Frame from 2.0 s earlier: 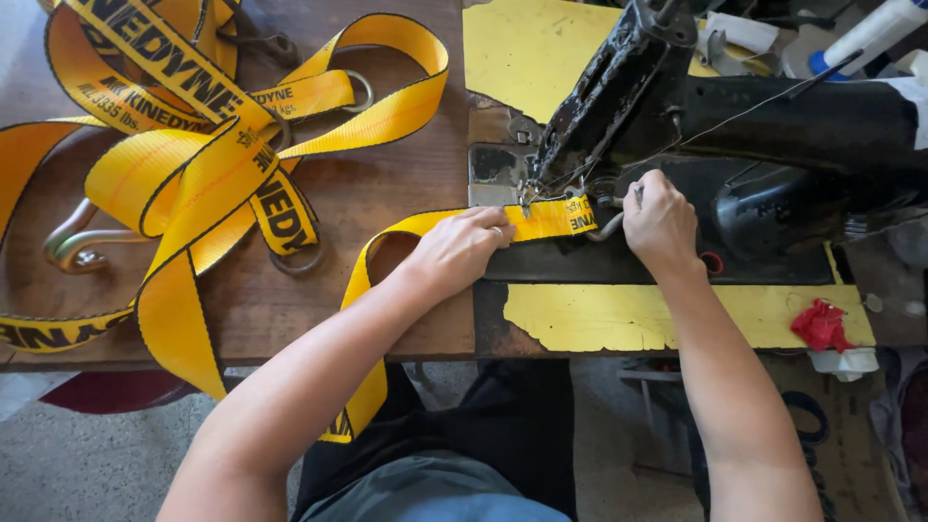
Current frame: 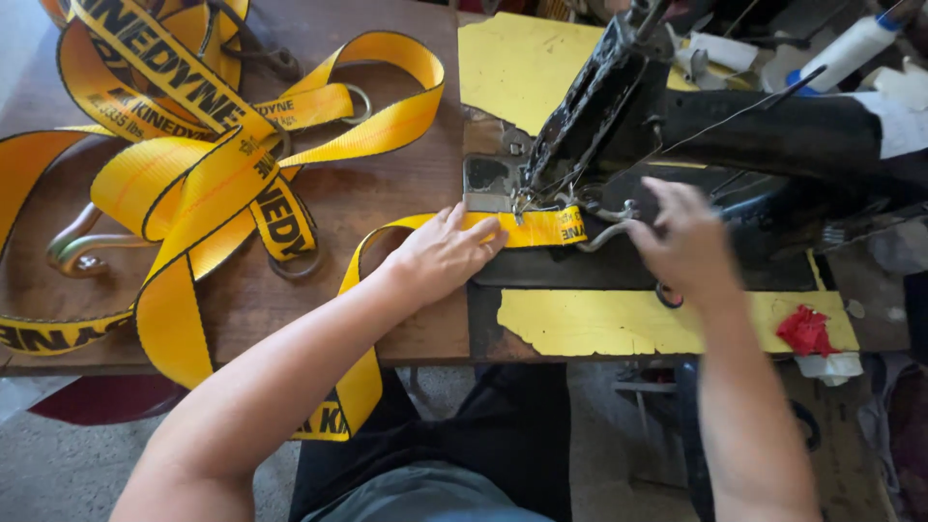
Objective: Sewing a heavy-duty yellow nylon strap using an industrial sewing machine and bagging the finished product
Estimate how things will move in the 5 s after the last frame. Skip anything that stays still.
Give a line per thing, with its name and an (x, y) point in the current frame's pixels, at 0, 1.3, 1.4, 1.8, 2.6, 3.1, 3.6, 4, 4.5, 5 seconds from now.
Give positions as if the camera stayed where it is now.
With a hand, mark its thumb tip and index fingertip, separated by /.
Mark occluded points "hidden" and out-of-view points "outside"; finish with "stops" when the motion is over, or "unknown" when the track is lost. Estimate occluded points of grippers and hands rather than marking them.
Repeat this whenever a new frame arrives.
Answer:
yellow nylon strap with metal hook: (413, 223) (399, 214) (397, 210) (397, 200) (399, 193) (401, 208) (405, 221) (408, 214) (413, 209) (415, 205)
left hand: (475, 253)/(494, 241) (485, 236)/(502, 221) (487, 234)/(497, 221) (480, 221)/(505, 204) (486, 224)/(505, 210) (489, 236)/(508, 221) (495, 248)/(509, 233) (498, 244)/(509, 229) (495, 231)/(506, 210) (493, 222)/(505, 197)

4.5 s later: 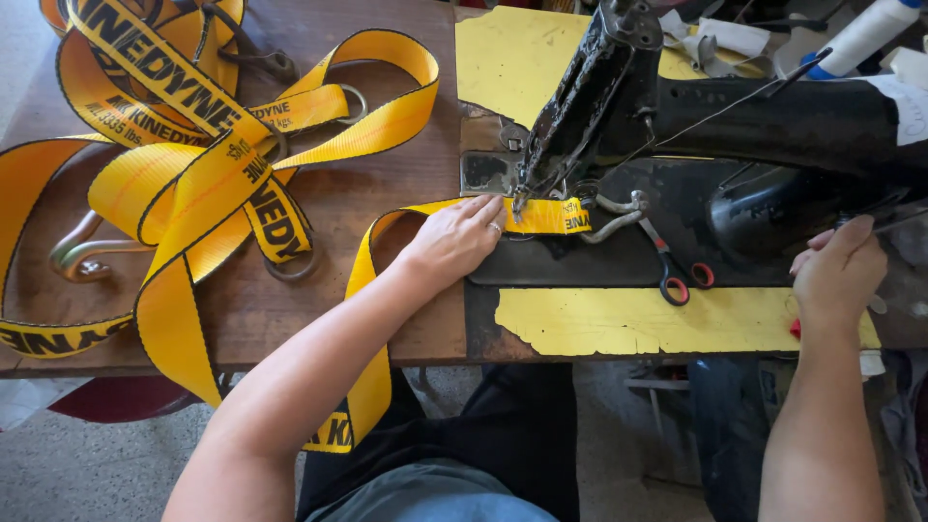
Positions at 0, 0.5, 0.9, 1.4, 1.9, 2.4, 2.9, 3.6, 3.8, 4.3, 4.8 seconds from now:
left hand: (494, 229)/(504, 208) (492, 220)/(504, 194) (493, 211)/(508, 190) (494, 217)/(509, 195) (494, 231)/(510, 209) (496, 244)/(509, 221) (498, 242)/(507, 221) (498, 224)/(510, 208) (496, 221)/(510, 207) (496, 196)/(507, 175) (522, 175)/(500, 158)
right hand: (866, 219)/(807, 252) (866, 218)/(810, 254) (871, 217)/(818, 245) outside/(886, 222) outside/(886, 225) outside/(883, 225) (866, 221)/(815, 252) (613, 257)/(631, 260) (576, 256)/(584, 246) (562, 220)/(574, 203) (596, 159)/(579, 159)

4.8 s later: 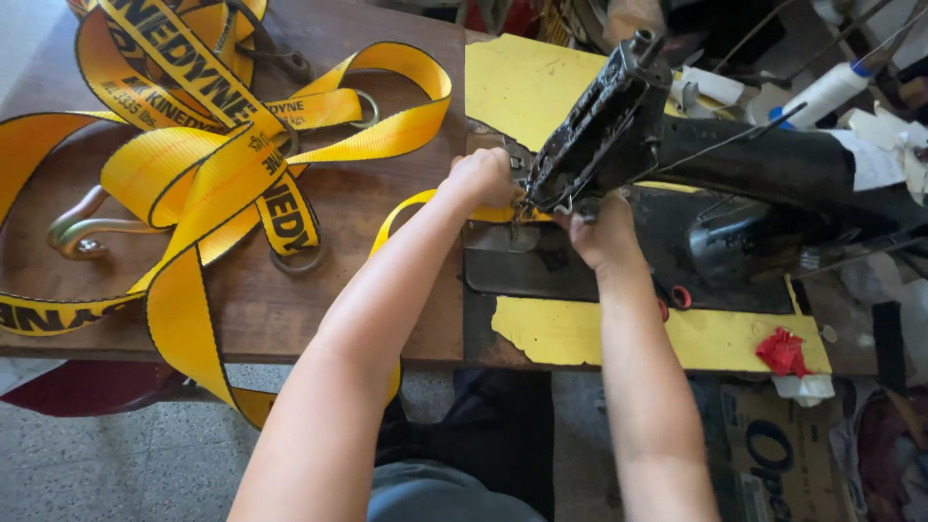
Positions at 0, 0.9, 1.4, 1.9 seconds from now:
yellow nylon strap with metal hook: (413, 202) (402, 228) (460, 234) (398, 225)
left hand: (522, 191)/(502, 173) (503, 180)/(489, 179) (517, 198)/(493, 180) (438, 150)/(422, 151)

